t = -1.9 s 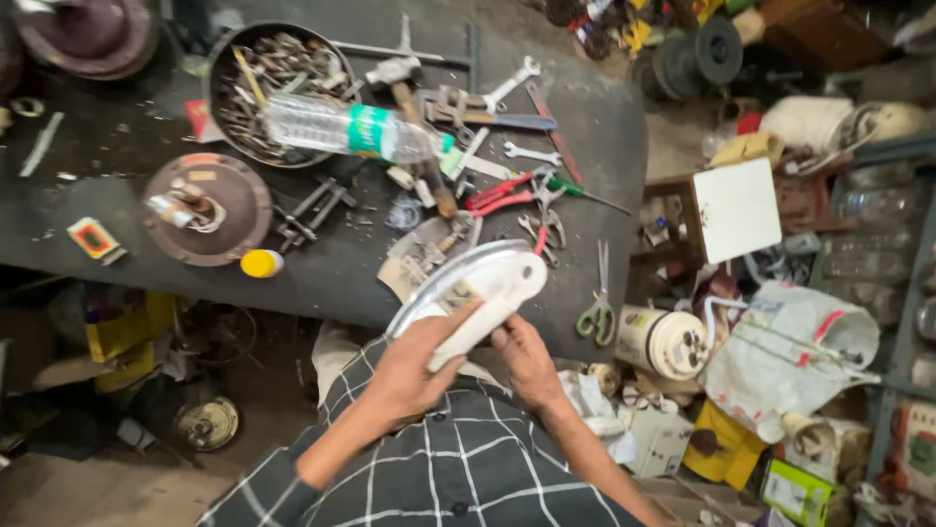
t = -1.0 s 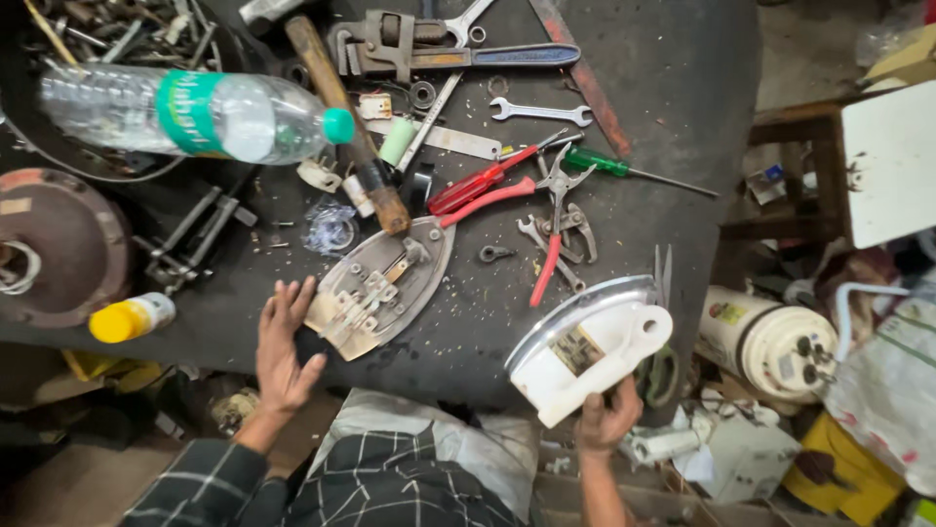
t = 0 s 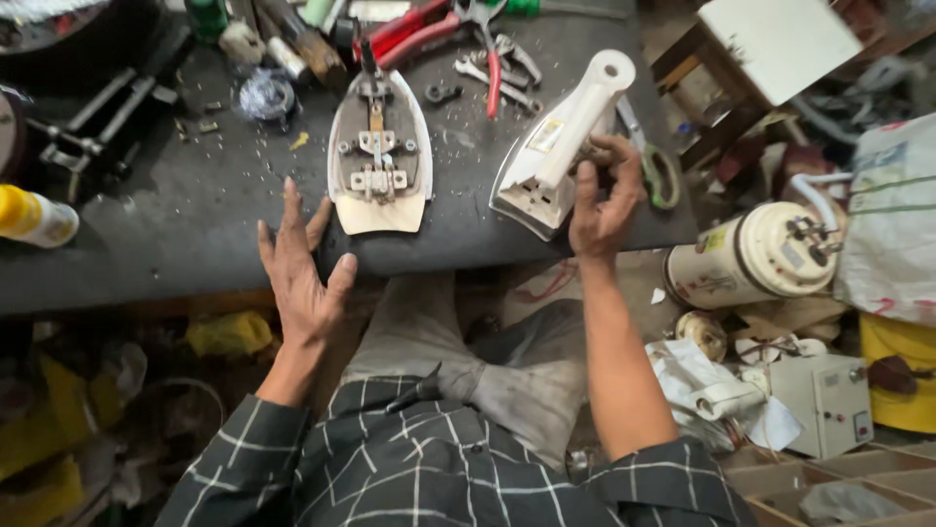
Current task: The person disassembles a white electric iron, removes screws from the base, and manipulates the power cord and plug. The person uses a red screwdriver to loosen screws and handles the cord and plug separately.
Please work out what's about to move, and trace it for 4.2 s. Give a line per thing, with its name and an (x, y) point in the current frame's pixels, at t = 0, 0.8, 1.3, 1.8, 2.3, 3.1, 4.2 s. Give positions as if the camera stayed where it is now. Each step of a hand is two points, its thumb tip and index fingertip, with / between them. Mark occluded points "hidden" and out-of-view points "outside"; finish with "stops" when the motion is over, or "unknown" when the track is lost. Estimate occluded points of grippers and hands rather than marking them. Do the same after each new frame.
white iron body with handle and chrome cover: (559, 154) (574, 158) (587, 164) (591, 153) (461, 118) (406, 126) (401, 161)
iron soleplate with thermostat: (380, 151) (395, 161) (410, 170) (412, 177) (403, 187) (386, 209) (346, 163)
black and gold rating plate: (547, 135) (566, 141) (580, 152) (587, 148) (460, 125) (402, 134) (379, 178)
left hand: (359, 255)/(285, 181) (396, 72)/outside (409, 84)/outside (411, 96)/(426, 10) (410, 97)/(420, 7) (376, 44)/outside (356, 78)/(363, 12)
right hand: (584, 160)/(598, 136) (586, 196)/(612, 141) (606, 169)/(629, 134) (630, 180)/(679, 109) (513, 152)/(534, 68) (433, 163)/(463, 75) (401, 273)/(442, 198)

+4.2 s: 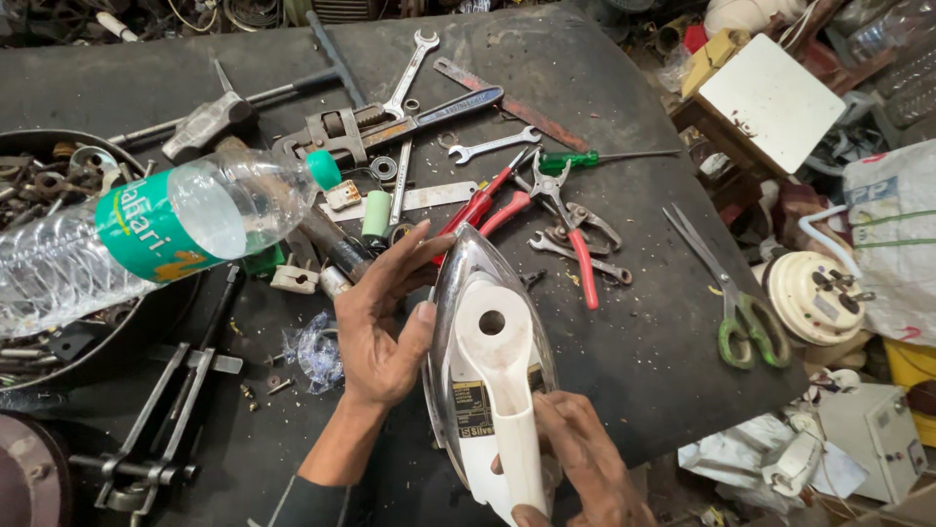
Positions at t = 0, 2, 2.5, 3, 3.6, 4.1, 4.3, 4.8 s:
white iron body with handle and chrome cover: (494, 381) (492, 338) (489, 337) (488, 331) (494, 345) stops
black and gold rating plate: (474, 407) (474, 345) (471, 343) (468, 340) (476, 351) stops
right hand: (514, 504)/(537, 398) (510, 430)/(542, 363) (508, 423)/(539, 360) (508, 418)/(538, 359) (478, 474)/(559, 382) (453, 447)/(549, 383) (458, 445)/(546, 383) (462, 449)/(546, 386)

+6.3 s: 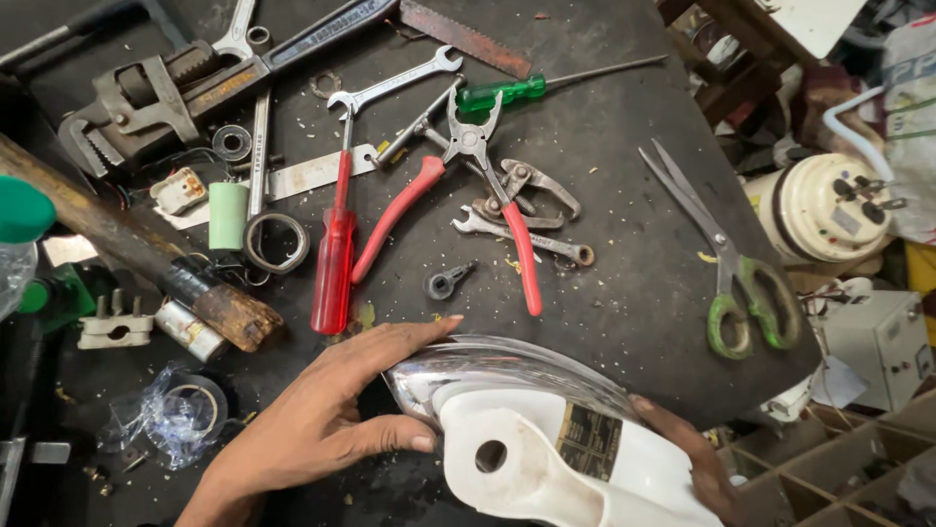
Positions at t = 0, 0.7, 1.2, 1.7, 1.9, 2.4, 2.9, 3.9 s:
white iron body with handle and chrome cover: (563, 439) (565, 440) (572, 435) (564, 423) (566, 415) (551, 383) (555, 382) (536, 375)
black and gold rating plate: (588, 439) (598, 419) (595, 414) (564, 453) (554, 442) (545, 400) (554, 394) (534, 385)
left hand: (431, 446)/(447, 323) (448, 397)/(465, 327) (450, 379)/(468, 309) (435, 356)/(470, 310) (430, 348)/(469, 307) (426, 290)/(452, 261) (447, 292)/(474, 234) (459, 364)/(467, 266)
right hand: (634, 495)/(654, 394) (693, 477)/(668, 403) (648, 511)/(690, 451) (598, 510)/(684, 425) (592, 500)/(674, 407) (591, 480)/(667, 376) (595, 474)/(676, 380) (585, 478)/(666, 369)

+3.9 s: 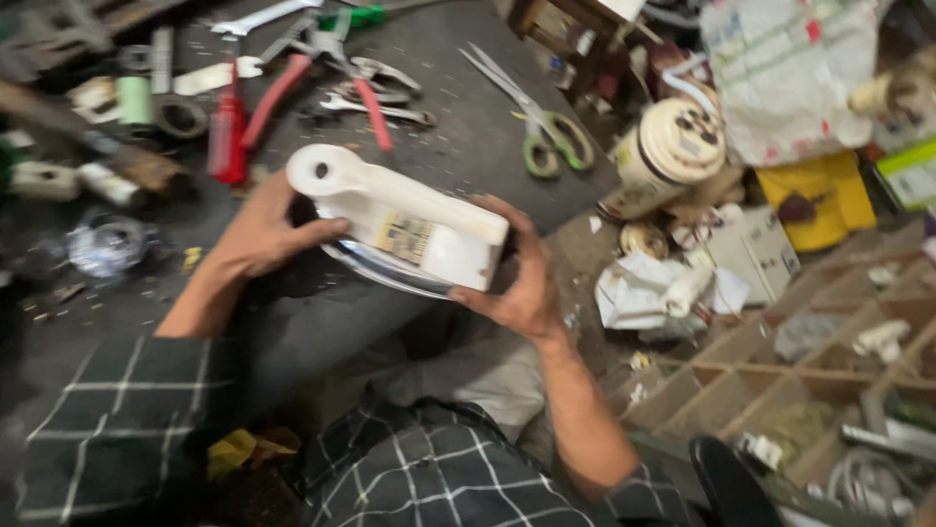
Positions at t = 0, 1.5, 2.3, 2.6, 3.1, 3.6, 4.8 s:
white iron body with handle and chrome cover: (405, 227) (364, 257) (337, 262) (346, 258) (367, 266) (374, 247) (392, 259)
black and gold rating plate: (405, 236) (361, 273) (350, 232) (357, 238) (367, 247) (375, 254) (379, 268)
left hand: (346, 231)/(344, 159) (389, 316)/(348, 256) (355, 302)/(313, 257) (361, 297)/(328, 246) (372, 314)/(374, 262) (391, 327)/(371, 265) (349, 252)/(321, 152)
right hand: (451, 295)/(494, 200) (402, 334)/(436, 253) (376, 317)/(376, 248) (391, 300)/(391, 239) (430, 303)/(427, 260) (467, 275)/(438, 227) (440, 259)/(422, 203)

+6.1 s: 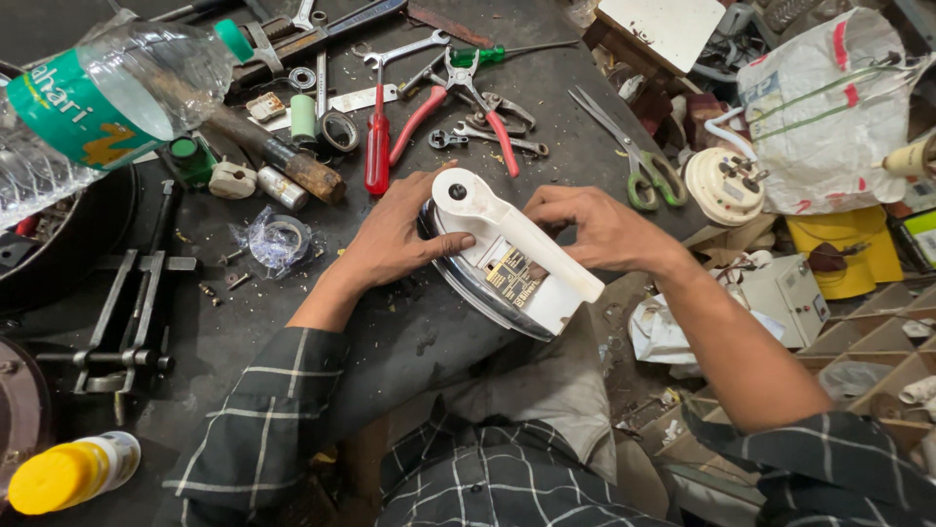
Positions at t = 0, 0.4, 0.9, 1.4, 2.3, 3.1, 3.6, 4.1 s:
white iron body with handle and chrome cover: (505, 256) (507, 259) (511, 277) (513, 298) (482, 354) (519, 275) (516, 264) (519, 263)
black and gold rating plate: (512, 272) (542, 202) (539, 195) (540, 180) stops
left hand: (472, 246)/(456, 164) (470, 247)/(457, 168) (473, 264)/(448, 180) (471, 281)/(445, 187) (459, 323)/(431, 213) (402, 267)/(422, 191) (399, 251)/(422, 175) (403, 248)/(428, 186)
right hand: (533, 271)/(520, 233) (563, 207)/(553, 187) (574, 214)/(571, 199) (546, 377)/(583, 283) (581, 377)/(567, 350) (545, 348)/(583, 243) (543, 334)/(576, 232) (547, 329)/(581, 238)

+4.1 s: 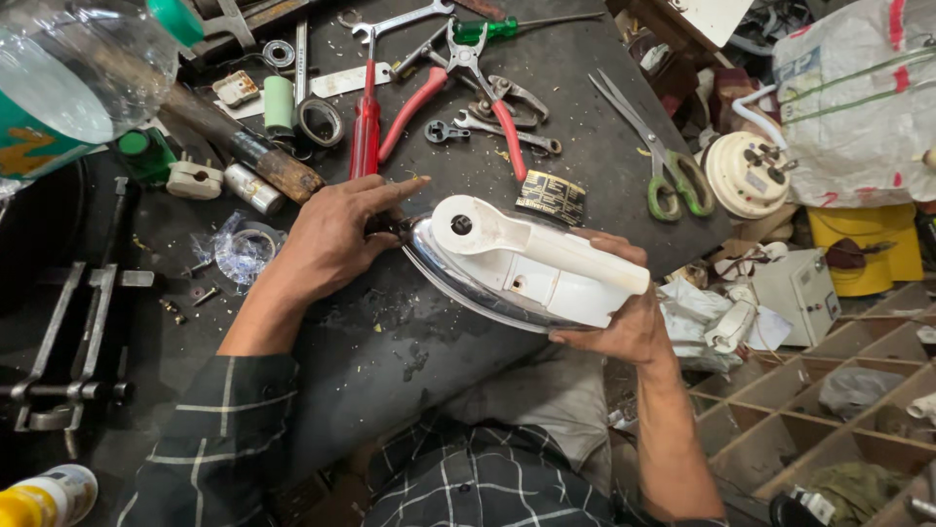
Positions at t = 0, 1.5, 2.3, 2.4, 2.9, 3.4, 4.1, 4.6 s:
white iron body with handle and chrome cover: (524, 266) (523, 241) stops
small metal screw: hidden hidden hidden (449, 279) (538, 288) (534, 299) (552, 248) (532, 249)
left hand: (396, 246)/(425, 178) outside (70, 123)/(102, 87) (94, 122)/(131, 92) (150, 123)/(181, 96) (178, 114)/(209, 101) (381, 186)/(375, 172) (378, 178)/(373, 167)
right hand: (550, 339)/(594, 244) (186, 273)/(162, 261) (387, 293)/(373, 267) (452, 301)/(444, 264) (553, 297)/(555, 288) (535, 314)/(535, 290) (565, 269)/(560, 251) (553, 261)/(543, 242)

